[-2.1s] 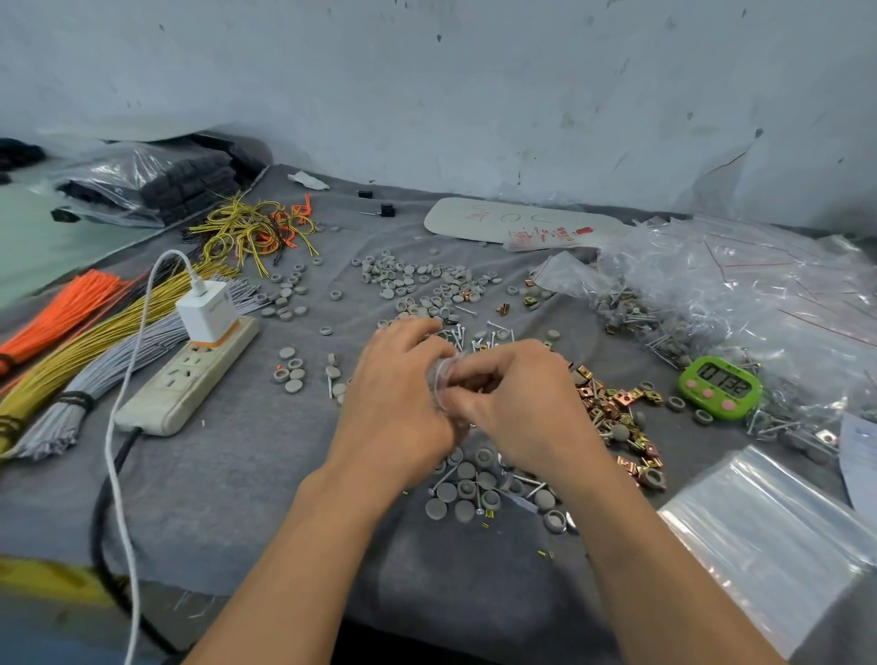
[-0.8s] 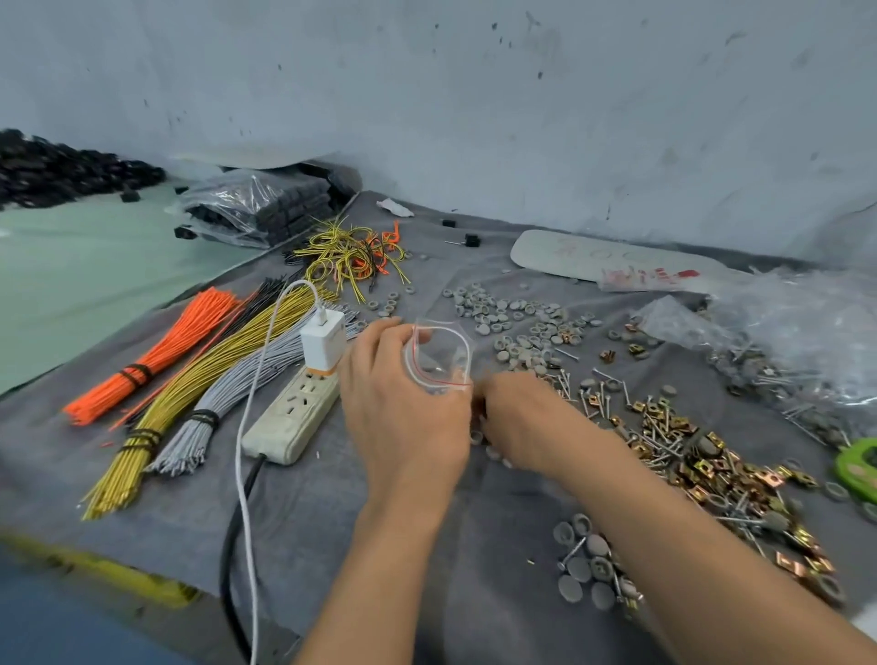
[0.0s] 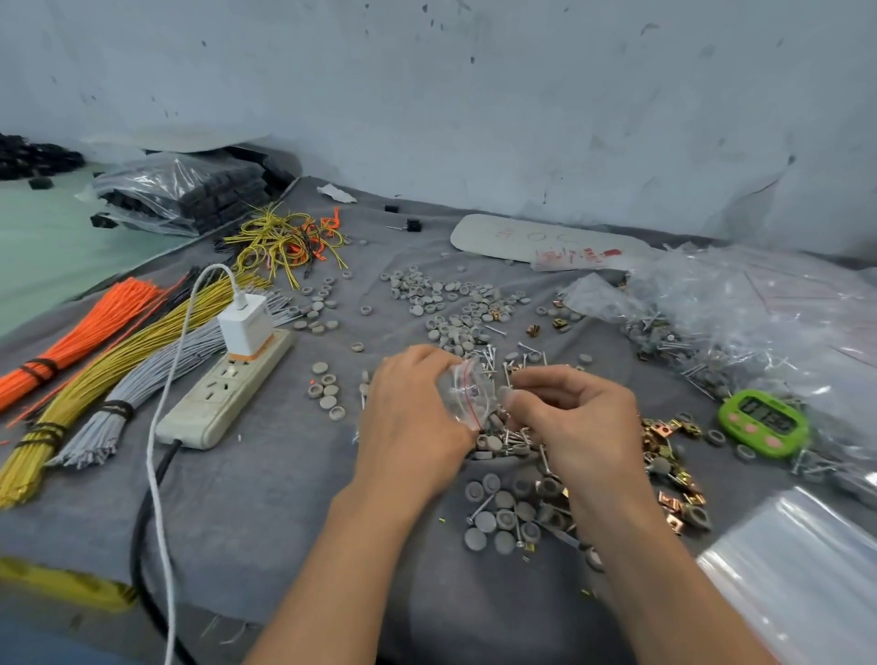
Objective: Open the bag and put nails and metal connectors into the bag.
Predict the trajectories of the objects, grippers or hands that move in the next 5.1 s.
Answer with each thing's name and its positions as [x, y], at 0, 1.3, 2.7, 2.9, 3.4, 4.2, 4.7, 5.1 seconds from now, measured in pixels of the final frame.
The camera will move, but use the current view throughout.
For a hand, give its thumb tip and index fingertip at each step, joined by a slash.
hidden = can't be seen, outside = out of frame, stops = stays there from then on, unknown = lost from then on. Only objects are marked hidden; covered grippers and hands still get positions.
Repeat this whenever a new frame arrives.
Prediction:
small clear zip bag with red seal: [469, 395] [389, 341] [471, 381] [473, 389] [468, 381] [435, 373] [448, 378] [446, 376]
steel nail: hidden hidden hidden hidden hidden hidden [493, 333] [461, 362]
left hand: [475, 410]/[466, 370] [439, 341]/[412, 319] [472, 417]/[481, 345] [478, 421]/[488, 343] [461, 423]/[473, 339] [439, 413]/[439, 323] [448, 413]/[448, 326] [449, 407]/[448, 329]
right hand: [501, 395]/[510, 379] [481, 385]/[483, 387] [499, 368]/[500, 371] [469, 384]/[473, 367] [513, 379]/[497, 370] [494, 382]/[486, 368] [492, 348]/[499, 335] [482, 360]/[469, 345]

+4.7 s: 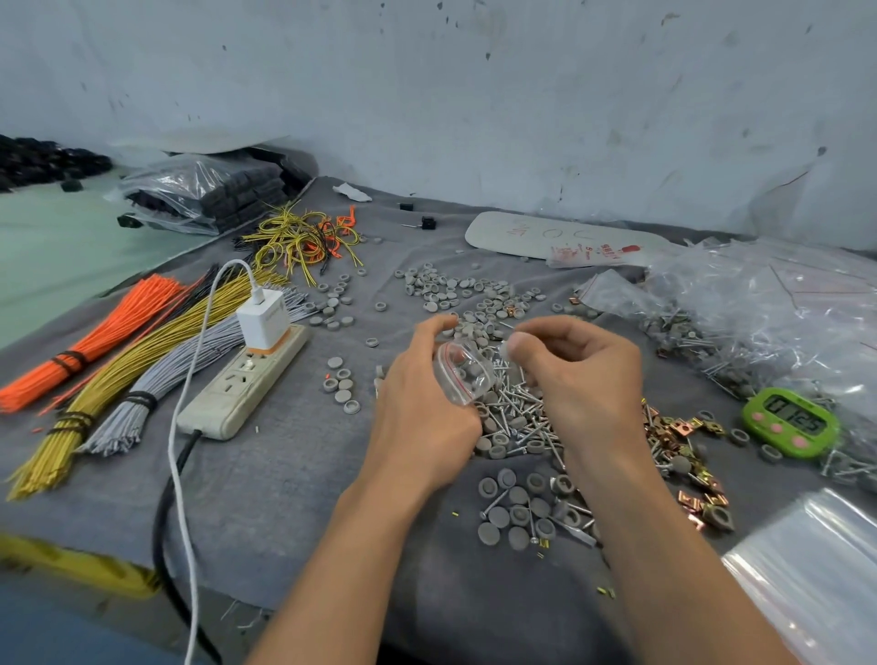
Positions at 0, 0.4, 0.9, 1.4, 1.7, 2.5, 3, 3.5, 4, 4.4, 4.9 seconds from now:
small clear zip bag with red seal: [462, 372] [460, 370] [438, 359] [461, 371] [474, 382] [441, 357] [469, 382] [479, 374] [510, 421] [511, 367] [543, 408]
steel nail: [507, 326] [475, 355] hidden hidden hidden hidden hidden hidden hidden hidden hidden
left hand: [462, 407]/[462, 320] [463, 401]/[462, 323] [449, 396]/[442, 317] [474, 404]/[464, 327] [477, 414]/[476, 344] [456, 384]/[453, 332] [493, 409]/[494, 364] [494, 374]/[521, 325] [557, 396]/[567, 348] [515, 383]/[514, 318] [556, 442]/[557, 370]
right hand: [506, 342]/[513, 329] [496, 354]/[483, 338] [476, 420]/[462, 398] [511, 361]/[487, 354] [480, 363]/[497, 355] [504, 421]/[485, 394] [482, 373]/[486, 308] [478, 424]/[467, 391] [507, 424]/[504, 419] [656, 443]/[622, 396] [676, 450]/[641, 434]

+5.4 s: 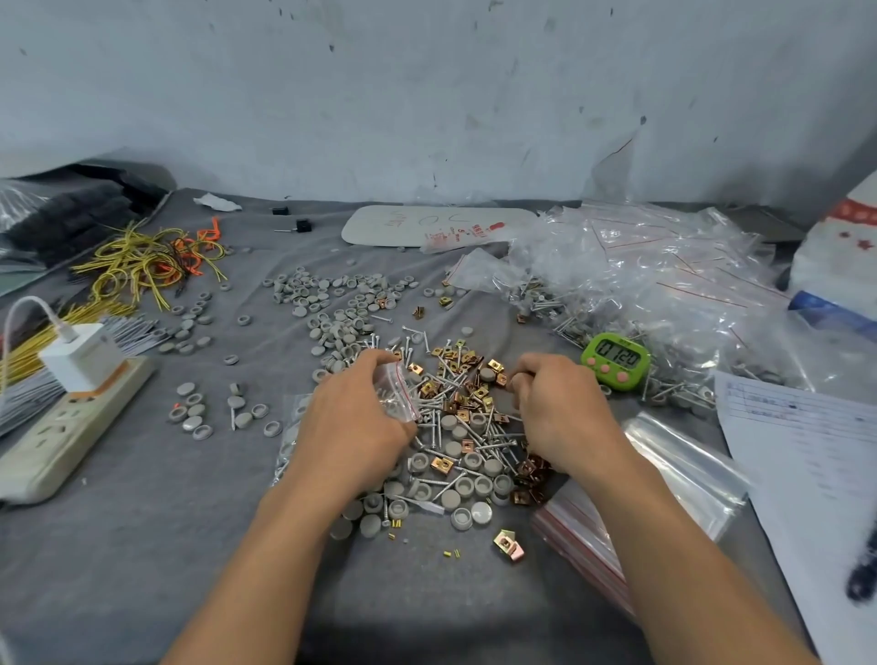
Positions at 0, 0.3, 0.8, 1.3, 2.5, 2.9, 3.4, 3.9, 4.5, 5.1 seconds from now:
small clear zip bag with red seal: [395, 392] [390, 391] [378, 382] [399, 393] [285, 438] [285, 444] [400, 416] [394, 413] [396, 407] [358, 387]
brass metal connector: hidden hidden hidden hidden hidden hidden hidden hidden [437, 378] [401, 369]
left hand: [413, 425]/[402, 354] [408, 413]/[395, 355] [390, 409]/[378, 355] [448, 422]/[432, 335] [439, 412]/[434, 403] [445, 387]/[433, 387] [421, 477]/[402, 347] [409, 442]/[401, 351] [415, 438]/[404, 348] [375, 407]/[377, 369]
right hand: [521, 380]/[508, 394] [500, 403]/[492, 401] [447, 430]/[431, 440] [438, 391]/[445, 402] [440, 421]/[435, 406] [436, 401]/[436, 389] [451, 425]/[466, 427] [467, 433]/[479, 425] [437, 376]/[439, 391] [404, 355]/[391, 354]

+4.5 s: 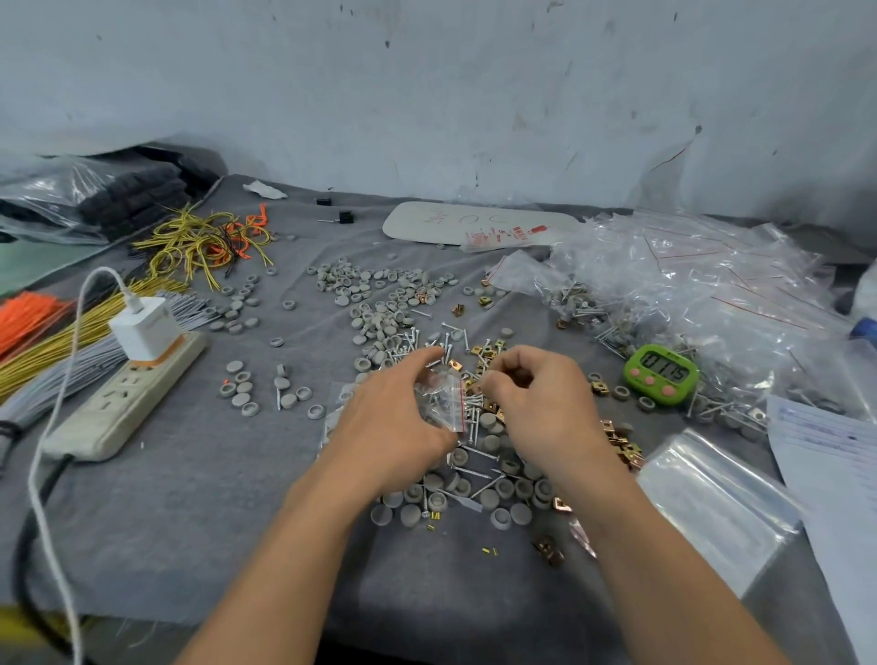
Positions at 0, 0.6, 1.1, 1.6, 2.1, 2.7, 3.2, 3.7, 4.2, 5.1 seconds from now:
small clear zip bag with red seal: [438, 400] [404, 378] [367, 344] [407, 357] [422, 364] [422, 368] [421, 365] [422, 367] [434, 376] [408, 362]
brass metal connector: [482, 376] [449, 363] hidden hidden hidden hidden hidden hidden hidden hidden
brass metal connector: hidden hidden hidden hidden hidden [487, 400] [501, 393] [513, 386] [503, 365] hidden
left hand: [456, 433]/[450, 343] [420, 399]/[424, 362] [395, 368]/[384, 312] [430, 388]/[428, 320] [438, 394]/[442, 325] [433, 393]/[439, 331] [433, 395]/[437, 329] [436, 395]/[442, 332] [444, 404]/[451, 336] [436, 387]/[424, 332]
right hand: [482, 373]/[484, 389] [452, 350]/[441, 348] [494, 402]/[480, 395] [505, 422]/[485, 415] [526, 373]/[512, 388] [479, 422]/[474, 396] [516, 403]/[490, 377] [508, 394]/[494, 394] [500, 370]/[498, 355] [544, 407]/[526, 402]

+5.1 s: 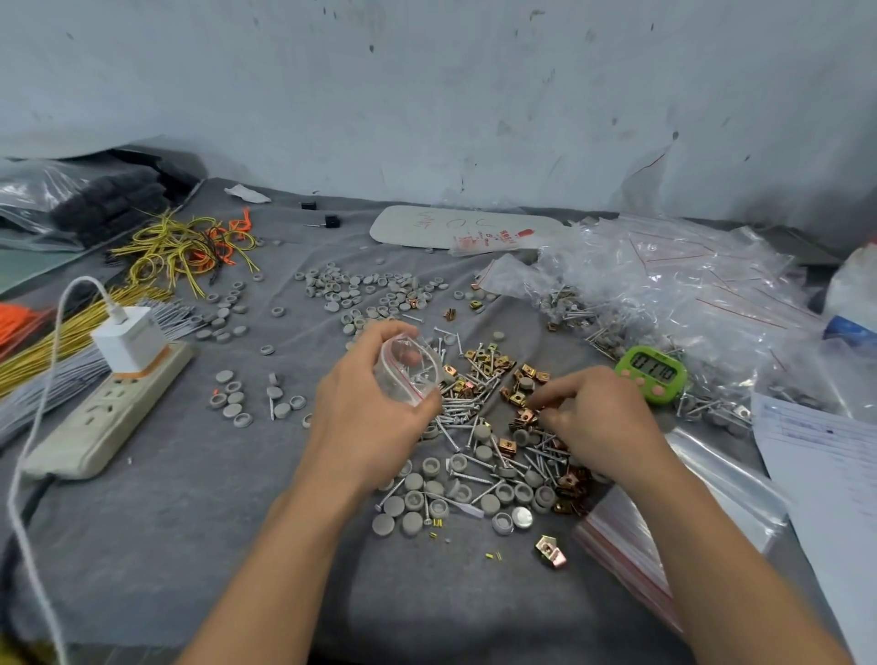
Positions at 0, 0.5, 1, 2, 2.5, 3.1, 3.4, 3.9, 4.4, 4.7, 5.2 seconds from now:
small clear zip bag with red seal: [407, 369] [420, 377] [438, 392] [428, 382] [439, 364] [444, 367] [442, 367] [448, 366] [430, 368] stops
left hand: [435, 393]/[422, 339] [444, 400]/[436, 345] [464, 435]/[465, 354] [466, 408]/[446, 339] [474, 388]/[459, 332] [474, 386]/[458, 332] [470, 387]/[457, 337] [474, 389]/[463, 337] [462, 392]/[448, 335] stops
right hand: [540, 410]/[522, 406] [521, 386]/[515, 390] [437, 412]/[432, 388] [626, 427]/[598, 407] [632, 430]/[605, 426] [618, 462]/[605, 446] [624, 428]/[602, 429] [592, 455]/[593, 451] [579, 492]/[577, 489] [575, 426]/[572, 441] [543, 434]/[531, 424]

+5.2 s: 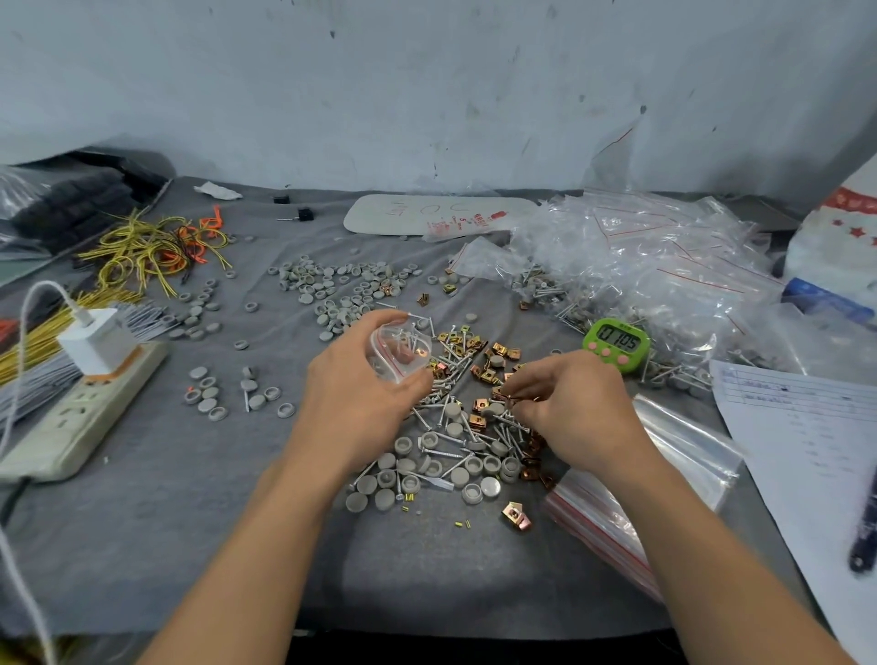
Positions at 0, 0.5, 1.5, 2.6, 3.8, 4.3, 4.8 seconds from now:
small clear zip bag with red seal: [399, 351] [396, 352] [423, 367] [427, 356] [427, 365] [433, 375] [427, 376]
brass metal connector: hidden hidden hidden hidden [458, 366] [443, 377] hidden
left hand: [428, 373]/[411, 321] [425, 373]/[406, 320] [443, 400]/[440, 328] [434, 388]/[445, 311] [437, 394]/[442, 321] [446, 400]/[456, 329] [445, 400]/[453, 330]
right hand: [511, 408]/[498, 398] [524, 457]/[543, 454] [456, 374]/[450, 350] [532, 479]/[513, 463] [461, 376]/[456, 363] [449, 387]/[445, 380] [450, 389]/[444, 380]

